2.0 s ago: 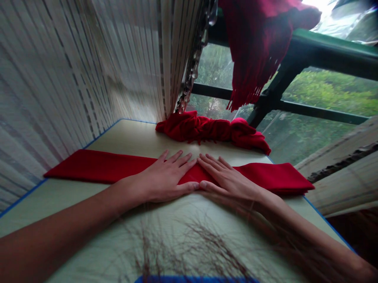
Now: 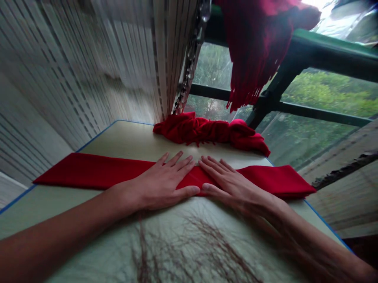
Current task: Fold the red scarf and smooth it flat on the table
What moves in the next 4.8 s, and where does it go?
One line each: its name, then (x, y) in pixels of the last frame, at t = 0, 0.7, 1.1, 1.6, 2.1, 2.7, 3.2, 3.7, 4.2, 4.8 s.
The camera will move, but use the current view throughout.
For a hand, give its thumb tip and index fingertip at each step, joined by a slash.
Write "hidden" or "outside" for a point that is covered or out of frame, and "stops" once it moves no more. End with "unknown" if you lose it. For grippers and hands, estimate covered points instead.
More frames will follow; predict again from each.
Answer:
left hand: (201, 190)/(196, 163) (199, 191)/(196, 164) (189, 176)/(192, 160) (198, 188)/(197, 165) (199, 189)/(196, 165) (198, 189)/(195, 164) (198, 188)/(195, 164) (197, 183)/(195, 162) (185, 168)/(187, 156) (178, 165)/(177, 166)
right hand: (201, 188)/(197, 162) (201, 191)/(195, 161) (215, 168)/(207, 147) (207, 180)/(201, 158) (206, 184)/(201, 161) (205, 184)/(201, 161) (205, 184)/(201, 161) (201, 186)/(198, 162) (205, 178)/(200, 157) (206, 181)/(202, 161)

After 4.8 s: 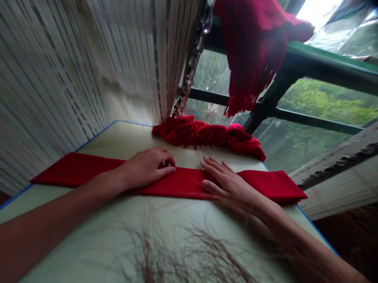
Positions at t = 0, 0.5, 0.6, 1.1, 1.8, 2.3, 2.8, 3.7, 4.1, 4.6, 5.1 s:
left hand: (174, 169)/(173, 169) (174, 169)/(173, 169) (174, 169)/(174, 169) (175, 167)/(173, 167) (167, 172)/(164, 170) (166, 167)/(163, 169) (167, 163)/(161, 161) (180, 173)/(184, 152) (186, 187)/(188, 163) stops
right hand: (200, 185)/(198, 165) (201, 185)/(196, 165) (201, 185)/(196, 165) (201, 185)/(196, 166) (201, 185)/(196, 166) (201, 185)/(197, 166) (201, 185)/(197, 166) (201, 183)/(197, 165) (222, 159)/(217, 140) (193, 184)/(192, 161) (197, 179)/(195, 158)

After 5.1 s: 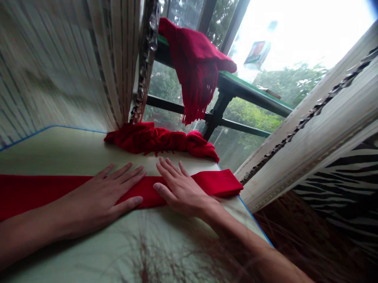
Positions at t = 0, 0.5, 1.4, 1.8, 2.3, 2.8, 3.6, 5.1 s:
left hand: (140, 200)/(146, 173) (138, 193)/(146, 174) (143, 195)/(148, 175) (143, 196)/(148, 175) (144, 197)/(148, 177) (148, 206)/(151, 177) (150, 198)/(161, 177) (193, 190)/(194, 189)
right hand: (152, 188)/(154, 166) (146, 203)/(147, 172) (147, 204)/(148, 172) (148, 202)/(151, 172) (149, 203)/(150, 173) (151, 201)/(152, 172) (201, 151)/(197, 148) (193, 157)/(189, 156)

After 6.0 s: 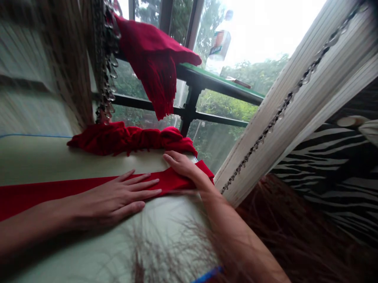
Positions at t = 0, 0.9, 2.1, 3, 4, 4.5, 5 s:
folded red scarf: (112, 192) (127, 192) (127, 195) (124, 196) (112, 197) (118, 195) (117, 197)
left hand: (145, 204)/(162, 191) (151, 208)/(169, 192) (80, 206)/(101, 180) (75, 220)/(97, 177) (44, 172)/(64, 161) (47, 172)/(60, 167) (52, 187)/(75, 168)
right hand: (163, 155)/(162, 156) (162, 157)/(162, 155) (118, 200)/(114, 176) (54, 202)/(77, 170) (53, 214)/(61, 184) (57, 219)/(59, 186) (60, 219)/(55, 186)

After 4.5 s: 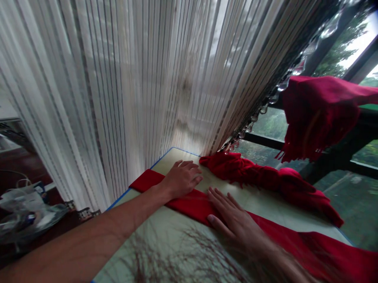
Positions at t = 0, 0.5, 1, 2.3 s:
folded red scarf: (221, 215) (222, 216) (222, 215) (231, 220)
left hand: (203, 178)/(203, 175) (213, 194)/(215, 181) (217, 193)/(216, 177) (212, 185)/(210, 175)

